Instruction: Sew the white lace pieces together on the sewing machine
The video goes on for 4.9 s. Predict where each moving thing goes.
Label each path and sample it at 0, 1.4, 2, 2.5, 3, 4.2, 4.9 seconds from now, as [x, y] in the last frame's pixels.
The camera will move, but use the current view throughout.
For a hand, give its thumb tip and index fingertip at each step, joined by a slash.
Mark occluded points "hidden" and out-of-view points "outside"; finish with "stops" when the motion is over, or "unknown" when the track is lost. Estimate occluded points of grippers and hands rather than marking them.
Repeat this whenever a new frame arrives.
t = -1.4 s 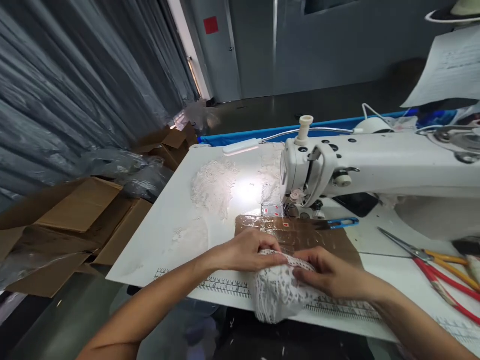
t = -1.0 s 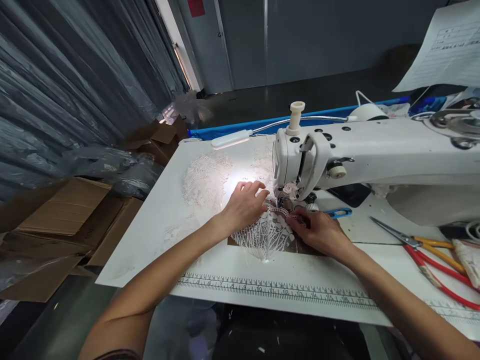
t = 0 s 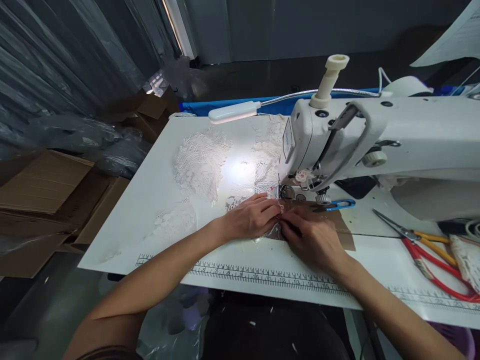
white lace piece: [264, 215] [269, 216] [268, 216] [268, 213] [268, 208] [269, 201] [270, 199]
left hand: [280, 220]/[283, 215] [275, 216]/[276, 218] [273, 212]/[275, 210] [273, 215]/[276, 206] [276, 208]/[279, 201] stops
right hand: [285, 223]/[279, 220] [302, 213]/[288, 201] [293, 223]/[278, 218] [292, 224]/[278, 218] [292, 219]/[278, 212] stops

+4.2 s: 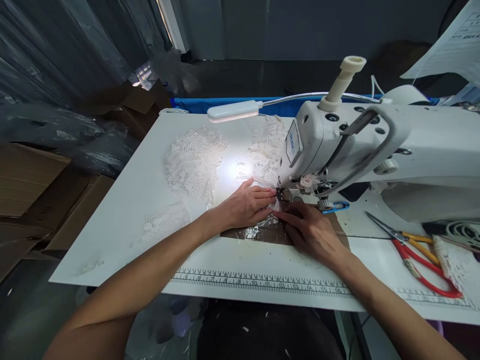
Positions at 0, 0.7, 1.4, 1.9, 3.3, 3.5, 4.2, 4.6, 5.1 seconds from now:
white lace piece: [267, 204] [269, 202] [271, 197] [273, 199] [265, 194] [263, 194] [265, 191] [268, 190] [269, 191]
left hand: [272, 212]/[280, 205] [273, 212]/[279, 204] [276, 202]/[276, 197] [271, 198]/[271, 196] [280, 204]/[276, 189] [278, 203]/[277, 188] [275, 200]/[277, 185] [274, 202]/[277, 188] [277, 201]/[276, 190]
right hand: [289, 224]/[276, 217] [290, 223]/[275, 215] [289, 215]/[278, 204] [308, 207]/[299, 200] [295, 223]/[287, 215] [290, 207]/[293, 207] [282, 201]/[290, 203] stops

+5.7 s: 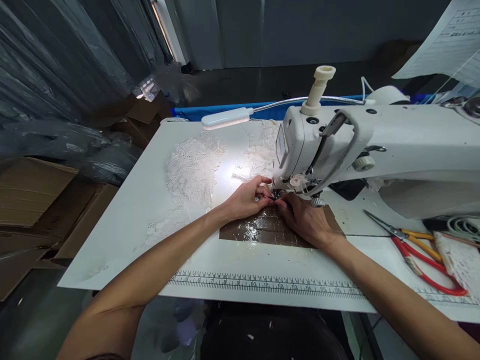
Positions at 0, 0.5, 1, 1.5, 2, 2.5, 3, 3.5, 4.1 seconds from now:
white lace piece: [264, 192] [268, 202] [264, 193] stops
left hand: [273, 203]/[276, 189] [271, 196]/[270, 197] [275, 232]/[271, 230] [278, 203]/[276, 201] [276, 204]/[272, 207] [275, 207]/[273, 207] [276, 206]/[271, 208] [271, 211]/[273, 212] [272, 211]/[272, 212]
right hand: [279, 203]/[283, 204] [307, 215]/[308, 214] [305, 209]/[302, 209] [297, 208]/[290, 203] [287, 221]/[274, 213] [294, 234]/[287, 245] [293, 209]/[280, 201] [293, 214]/[279, 203] [294, 214]/[279, 204]

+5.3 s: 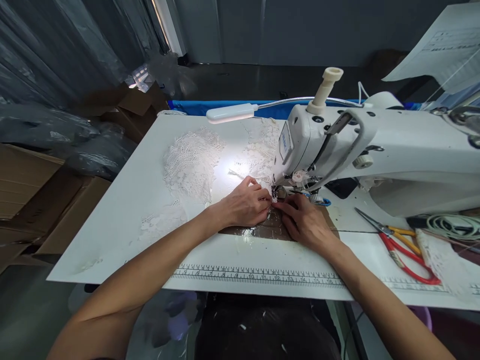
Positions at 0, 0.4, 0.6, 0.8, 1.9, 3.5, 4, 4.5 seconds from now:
white lace piece: [264, 190] [263, 186] [263, 183] [263, 181] [257, 169] [263, 162] stops
white lace piece: [161, 221] [161, 221] [161, 221] [161, 221] [161, 221] [161, 236] [240, 260] [258, 242]
left hand: [270, 209]/[269, 209] [270, 210]/[268, 207] [269, 210]/[268, 205] [271, 211]/[269, 200] [266, 194]/[267, 194] [161, 217]/[160, 216] [251, 261]/[248, 255] [249, 220]/[245, 210]
right hand: [285, 215]/[274, 206] [283, 212]/[274, 205] [284, 212]/[275, 202] [286, 210]/[279, 201] [307, 202]/[301, 199] unknown

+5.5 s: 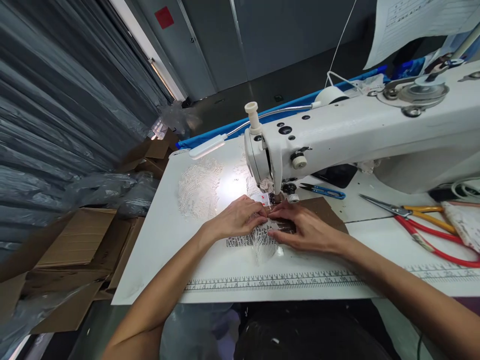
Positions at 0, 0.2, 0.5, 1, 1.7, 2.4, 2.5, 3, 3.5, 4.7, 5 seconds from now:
white lace piece: [259, 235] [256, 233] [255, 236] [257, 224] [256, 219] stops
left hand: [267, 221]/[267, 223] [264, 223]/[267, 219] [258, 211]/[260, 215] [265, 223]/[261, 213] [264, 225]/[264, 224] [265, 226]/[265, 226] [265, 227]/[265, 227] [266, 229]/[267, 230] [268, 230]/[267, 230] [268, 235]/[264, 217] [269, 234]/[266, 214]
right hand: [273, 231]/[266, 220] [269, 230]/[269, 232] [265, 228]/[271, 231] [282, 213]/[288, 216] [286, 221]/[276, 218] [285, 235]/[273, 234] [285, 235]/[273, 235] [282, 222]/[269, 214] [283, 224]/[268, 217] [285, 233]/[270, 230] [284, 233]/[270, 230]

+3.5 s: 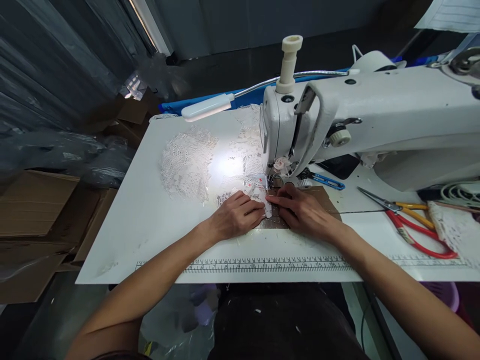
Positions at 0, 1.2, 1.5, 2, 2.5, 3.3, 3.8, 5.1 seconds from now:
white lace piece: [255, 200] [255, 201] [256, 201] [258, 196] [261, 192] [260, 191] stops
left hand: [264, 215]/[263, 215] [264, 220]/[261, 201] [265, 219]/[263, 198] [266, 207]/[266, 193] [265, 200]/[268, 188] [263, 201]/[267, 190] [264, 200]/[265, 190] [265, 196]/[267, 188]
right hand: [281, 210]/[266, 201] [282, 219]/[266, 215] [281, 219]/[266, 215] [282, 216]/[266, 209] [280, 212]/[267, 203] [280, 212]/[267, 205] [280, 213]/[266, 206] [281, 206]/[267, 198]

